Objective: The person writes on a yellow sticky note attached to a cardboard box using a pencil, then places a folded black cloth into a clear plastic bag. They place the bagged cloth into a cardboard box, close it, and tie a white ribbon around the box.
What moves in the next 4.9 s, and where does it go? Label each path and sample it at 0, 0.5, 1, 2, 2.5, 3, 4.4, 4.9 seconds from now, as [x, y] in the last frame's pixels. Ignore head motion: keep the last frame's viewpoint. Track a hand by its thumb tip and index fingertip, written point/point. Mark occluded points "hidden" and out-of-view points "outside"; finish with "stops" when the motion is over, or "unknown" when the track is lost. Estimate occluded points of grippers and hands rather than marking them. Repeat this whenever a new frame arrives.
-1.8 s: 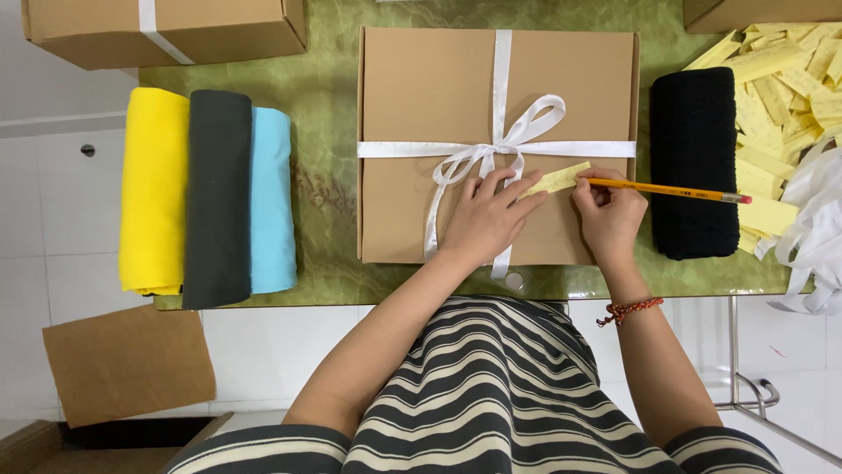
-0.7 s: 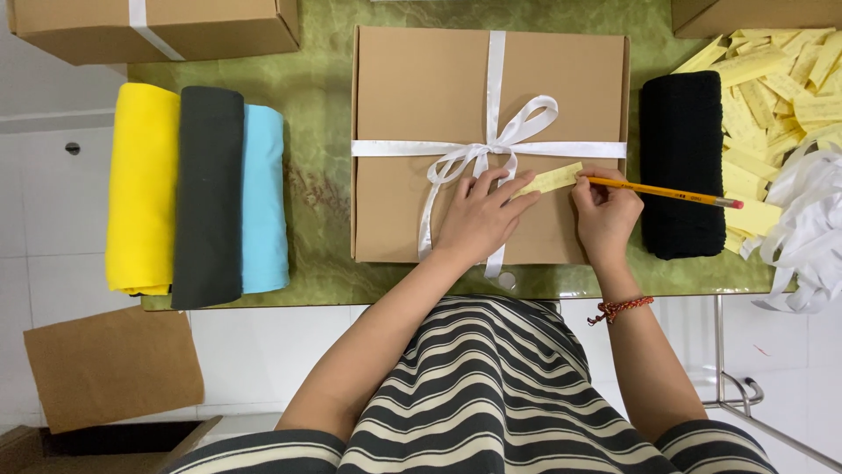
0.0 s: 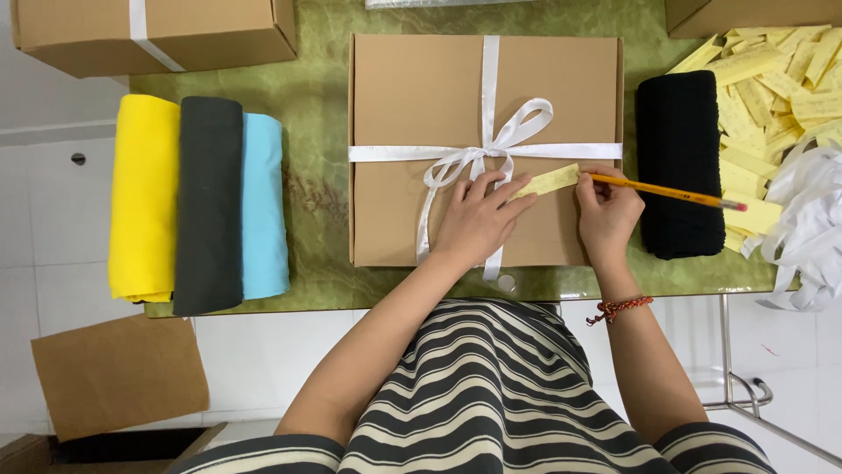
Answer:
yellow pencil: [663, 191] [687, 184] [749, 142] [727, 115] stops
yellow paper note: [546, 182] [578, 171] [674, 186] [661, 212] [617, 218] [634, 232] [472, 175] [472, 175]
left hand: [510, 212]/[530, 200] [510, 210]/[531, 200] [517, 211]/[533, 206] [518, 210]/[528, 197] [516, 209]/[522, 204] [519, 208]/[525, 206] [398, 119]/[398, 100] [356, 162]/[358, 161]
right hand: [585, 178]/[581, 171] [599, 171]/[595, 168] [725, 171]/[728, 185] [586, 187]/[585, 180] [563, 208]/[581, 194] [576, 209]/[584, 195] [511, 120]/[511, 104] [610, 196]/[598, 206]

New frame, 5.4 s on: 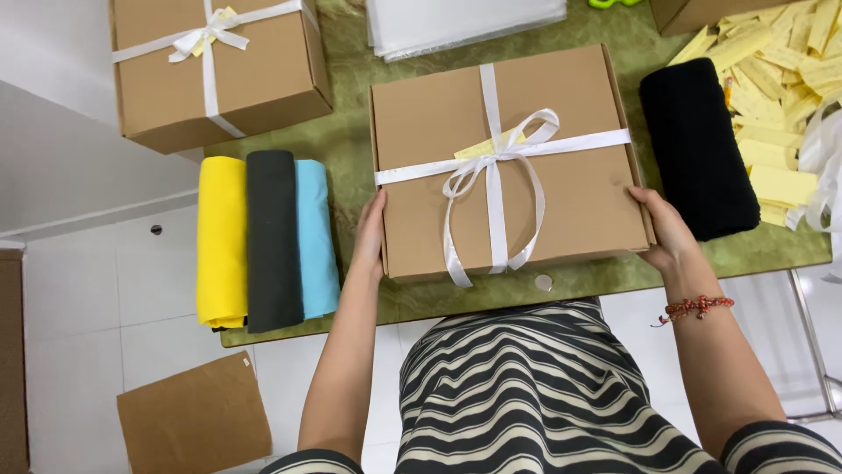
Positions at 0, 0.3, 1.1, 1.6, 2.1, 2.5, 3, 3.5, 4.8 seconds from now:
cardboard box with white ribbon bow: [507, 162] [494, 117] outside [205, 7] [202, 4] outside stops
clear plastic zip bag: [467, 22] [467, 22] [467, 22] [467, 22] [467, 22] [467, 22] outside outside [483, 130]
left hand: [382, 192]/[390, 192] [330, 163]/[354, 154] [40, 70]/[88, 115] [112, 88]/[127, 138] [134, 74]/[139, 113] outside [407, 71]/[390, 67] [402, 76]/[397, 81] [402, 115]/[387, 130]
right hand: [630, 190]/[623, 192] [639, 135]/[617, 132] outside [292, 8]/outside [340, 35]/[352, 38] [508, 43]/[511, 40] [571, 18]/[578, 14] [571, 22]/[578, 29] [570, 81]/[579, 80]

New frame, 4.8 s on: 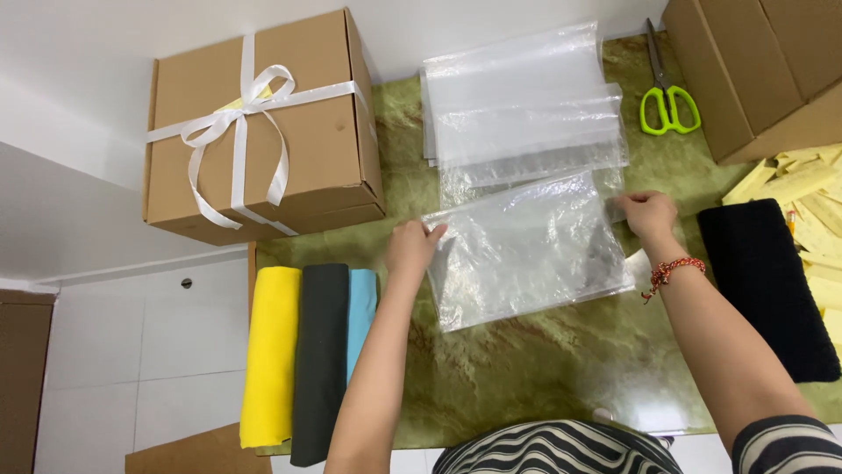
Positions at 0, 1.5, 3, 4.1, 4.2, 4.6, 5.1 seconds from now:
clear plastic zip bag: [529, 250] [530, 279] [547, 243] [536, 264] [535, 263] [531, 263] [528, 256]
left hand: [448, 230]/[430, 242] [433, 280]/[415, 261] [487, 296]/[487, 277] [634, 346]/[632, 329] [633, 340]/[627, 332] [625, 344]/[623, 335] [618, 326]/[615, 327]
right hand: [616, 200]/[624, 197] [612, 260]/[620, 245] [624, 212]/[624, 199] [653, 328]/[648, 332] [650, 328]/[648, 331] [632, 331]/[635, 337] [632, 329]/[628, 344]

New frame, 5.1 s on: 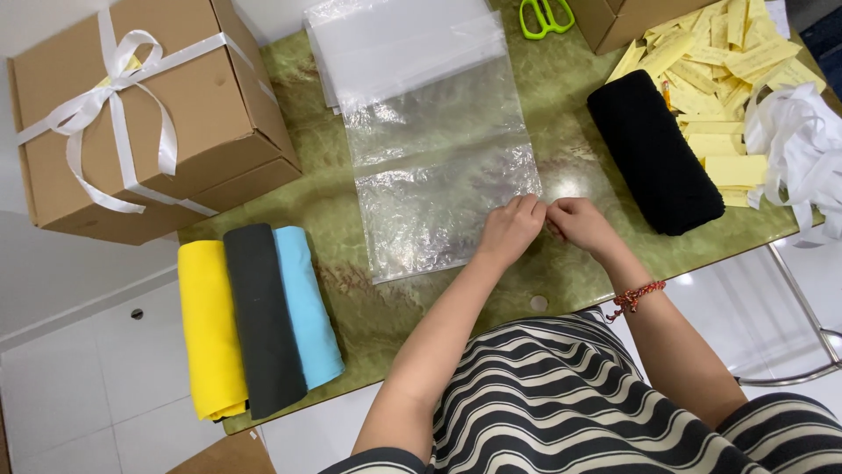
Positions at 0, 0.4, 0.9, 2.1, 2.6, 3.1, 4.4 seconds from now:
clear plastic zip bag: [442, 169] [468, 149] [461, 144] [479, 137] [442, 89] [438, 115] [451, 117]
rolled black cloth: [654, 153] [654, 153] [654, 153] [654, 153] [654, 153] [654, 153] [598, 203]
left hand: [537, 213]/[535, 215] [459, 233]/[455, 238] [417, 253]/[399, 240] [440, 206]/[453, 175] [431, 208]/[452, 180] [423, 243]/[436, 203] [427, 242]/[451, 196]
right hand: [550, 212]/[549, 226] [588, 193]/[586, 203] [581, 194]/[576, 203] [444, 169]/[453, 134] [426, 156]/[430, 84] [475, 220]/[477, 171] [574, 197]/[624, 180]

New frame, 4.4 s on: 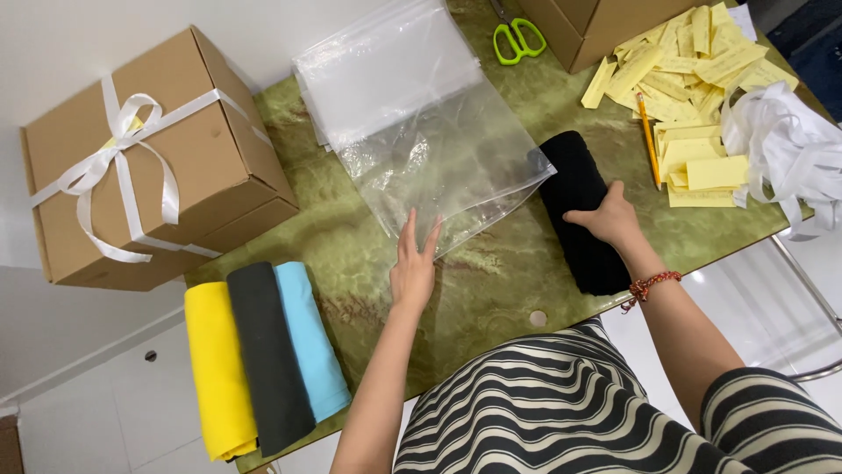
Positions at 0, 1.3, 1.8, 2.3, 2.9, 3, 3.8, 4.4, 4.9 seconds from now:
clear plastic zip bag: [434, 145] [437, 141] [415, 136] [419, 133] [455, 147] [457, 144] [440, 147] [431, 162] [478, 185]
rolled black cloth: [585, 213] [517, 237] [496, 184] [484, 170] [480, 183] [480, 183] [443, 153] [418, 140] [418, 140]
left hand: [422, 266]/[440, 219] [442, 248]/[442, 202] [450, 250]/[466, 206] [462, 244]/[485, 220] [416, 264]/[386, 246] [421, 257]/[394, 255] [431, 263]/[428, 264] [414, 286]/[404, 271] [438, 258]/[440, 260]
right hand: [560, 211]/[608, 189] [502, 224]/[539, 212] [486, 174]/[520, 180] [482, 158]/[487, 172] [543, 188]/[544, 196] [527, 200]/[539, 199] [455, 203]/[428, 168] [472, 195]/[469, 148] [533, 244]/[545, 200]

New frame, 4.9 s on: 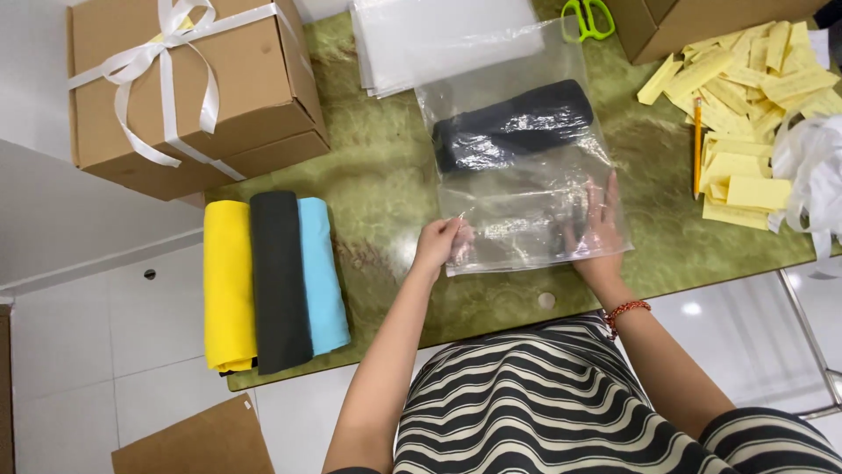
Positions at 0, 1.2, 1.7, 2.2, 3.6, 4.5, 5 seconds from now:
clear plastic zip bag: [520, 151] [515, 174] [510, 158] [518, 167] [495, 183] [505, 168] [497, 167]
rolled black cloth: [513, 126] [504, 130] [478, 68] [487, 82] stops
left hand: [462, 219]/[463, 222] [473, 227]/[453, 222] [469, 222]/[451, 220] [463, 233]/[454, 229] [469, 151]/[455, 111] [461, 165]/[455, 138] [425, 202]/[415, 178]
right hand: [563, 221]/[587, 177] [487, 186]/[483, 151] [530, 108]/[493, 64] [533, 175]/[566, 142] [492, 139]/[495, 102] [465, 169]/[460, 145] [550, 173]/[552, 149]

